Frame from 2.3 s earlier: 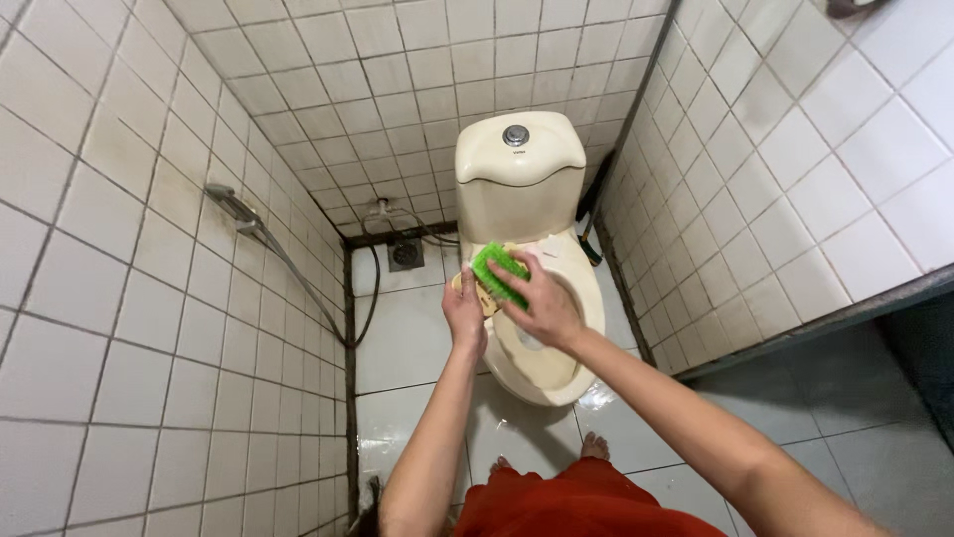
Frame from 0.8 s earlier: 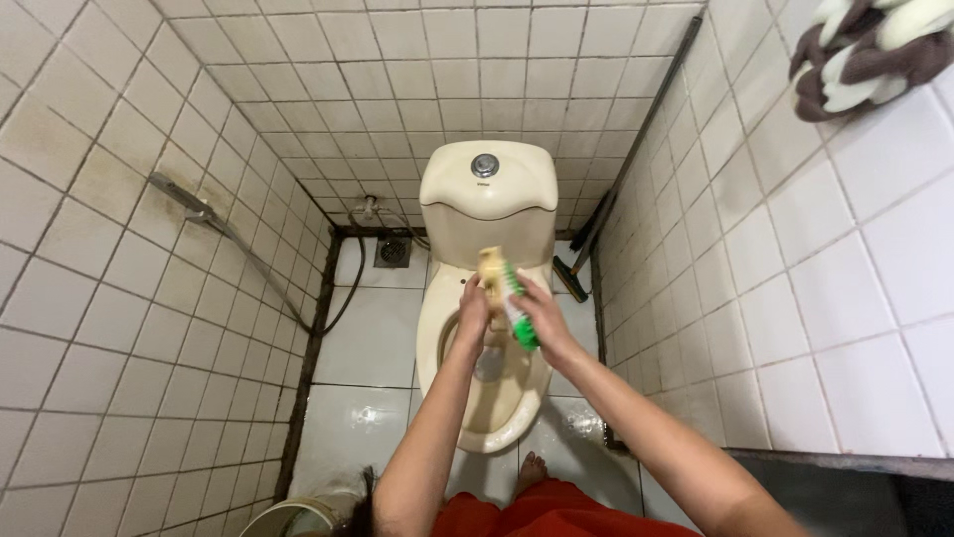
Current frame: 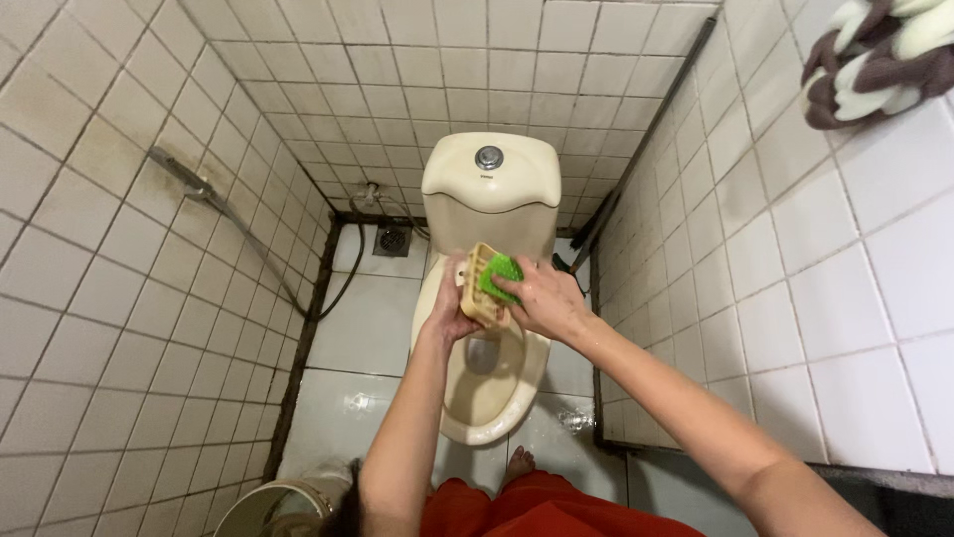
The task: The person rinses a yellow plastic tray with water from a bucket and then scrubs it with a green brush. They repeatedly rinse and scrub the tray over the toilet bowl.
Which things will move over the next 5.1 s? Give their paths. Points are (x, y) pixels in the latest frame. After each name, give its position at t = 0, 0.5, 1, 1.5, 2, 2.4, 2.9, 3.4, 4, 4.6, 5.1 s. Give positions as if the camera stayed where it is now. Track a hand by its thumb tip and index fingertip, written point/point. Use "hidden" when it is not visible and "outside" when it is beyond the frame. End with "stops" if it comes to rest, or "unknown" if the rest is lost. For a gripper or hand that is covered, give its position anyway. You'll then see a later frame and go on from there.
yellow plastic tray: (481, 285) (487, 288) (490, 277) (491, 280) (491, 284) (488, 286) (446, 277) (392, 295) (384, 318) (391, 292) (402, 266)
green scrub brush: (505, 279) (504, 268) (506, 286) (504, 277) (487, 303) (486, 292) (438, 279) (379, 335) (373, 319) (389, 314) (410, 305)
left hand: (458, 259)/(497, 274) (461, 254)/(503, 265) (456, 251)/(503, 259) (458, 248)/(505, 259) (460, 255)/(502, 264) (467, 264)/(497, 269) (427, 252)/(458, 264) (365, 266)/(403, 276) (347, 287)/(394, 298) (376, 278)/(394, 279) (385, 258)/(404, 252)
right hand: (507, 306)/(494, 281) (503, 292)/(493, 269) (513, 317)/(493, 296) (506, 308)/(493, 286) (503, 320)/(478, 303) (501, 326)/(483, 299) (434, 310)/(433, 284) (401, 362)/(363, 343) (364, 355)/(365, 325) (402, 345)/(377, 320) (423, 336)/(403, 309)

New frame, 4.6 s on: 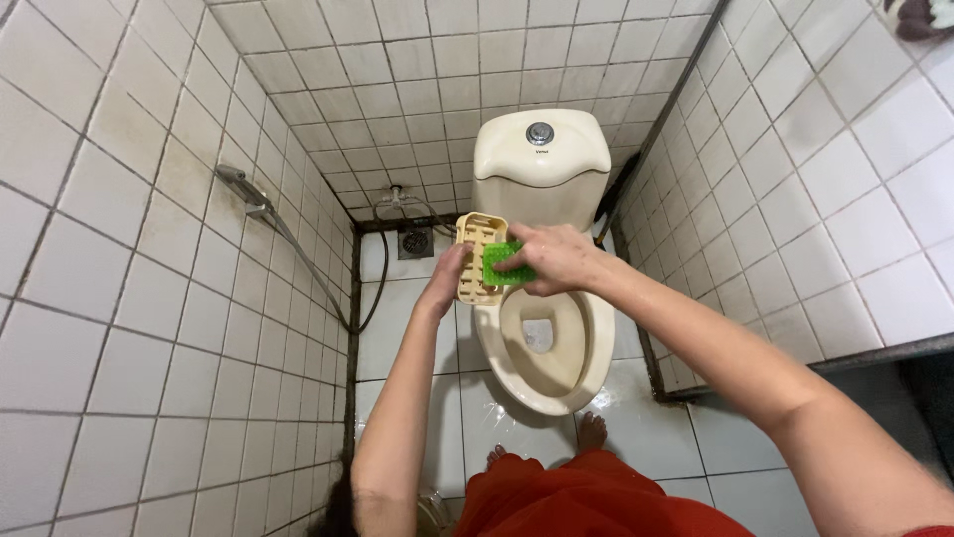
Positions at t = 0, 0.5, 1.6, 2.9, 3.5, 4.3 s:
yellow plastic tray: (480, 258) (487, 229) (539, 216) (481, 252) (505, 253) (545, 244)
green scrub brush: (508, 264) (523, 254) (587, 240) (518, 275) (566, 246) (600, 262)
left hand: (466, 245)/(478, 247) (474, 221)/(483, 218) (515, 216)/(526, 205) (454, 254)/(472, 238) (467, 249)/(489, 229) (521, 248)/(529, 231)
right hand: (528, 291)/(497, 272) (543, 281)/(515, 260) (586, 256)/(565, 233) (518, 300)/(510, 266) (570, 280)/(563, 238) (606, 280)/(582, 249)

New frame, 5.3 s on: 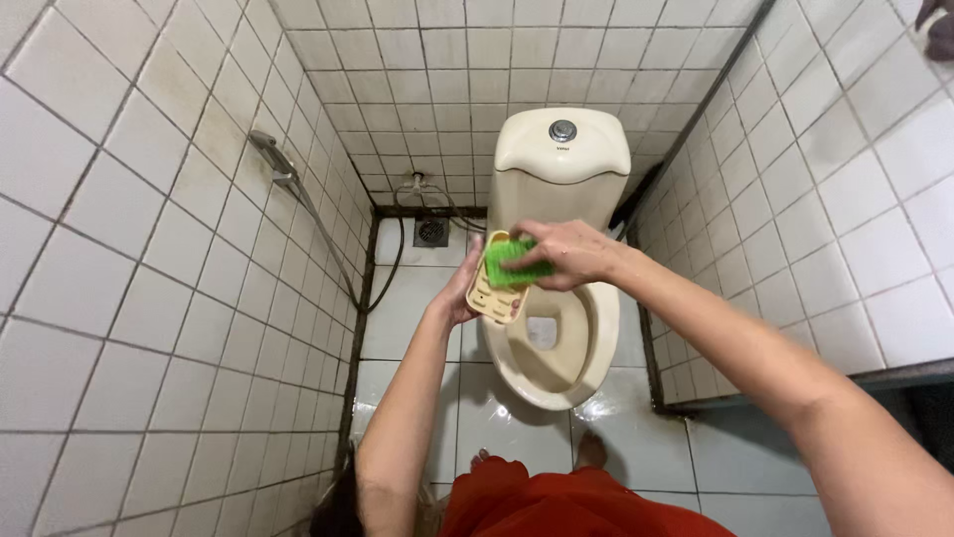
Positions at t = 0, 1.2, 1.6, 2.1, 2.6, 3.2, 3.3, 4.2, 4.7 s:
yellow plastic tray: (499, 280) (537, 257) (556, 252) (548, 244) (516, 258) (466, 269) (475, 284) (482, 243) (511, 221)
green scrub brush: (516, 263) (562, 249) (585, 251) (577, 230) (542, 254) (490, 275) (493, 282) (538, 263) (543, 231)
left hand: (475, 236)/(515, 253) (509, 223)/(546, 236) (531, 218)/(556, 230) (516, 219)/(551, 224) (484, 240)/(512, 246) (440, 261)/(459, 251) (449, 259)/(463, 253) (456, 237)/(475, 230) (492, 223)/(508, 222)
right hand: (534, 285)/(504, 273) (585, 275)/(550, 258) (605, 268)/(575, 266) (589, 258)/(563, 237) (534, 279)/(532, 252) (492, 307)/(485, 278) (483, 320)/(494, 299) (537, 269)/(525, 243) (545, 247)/(539, 219)

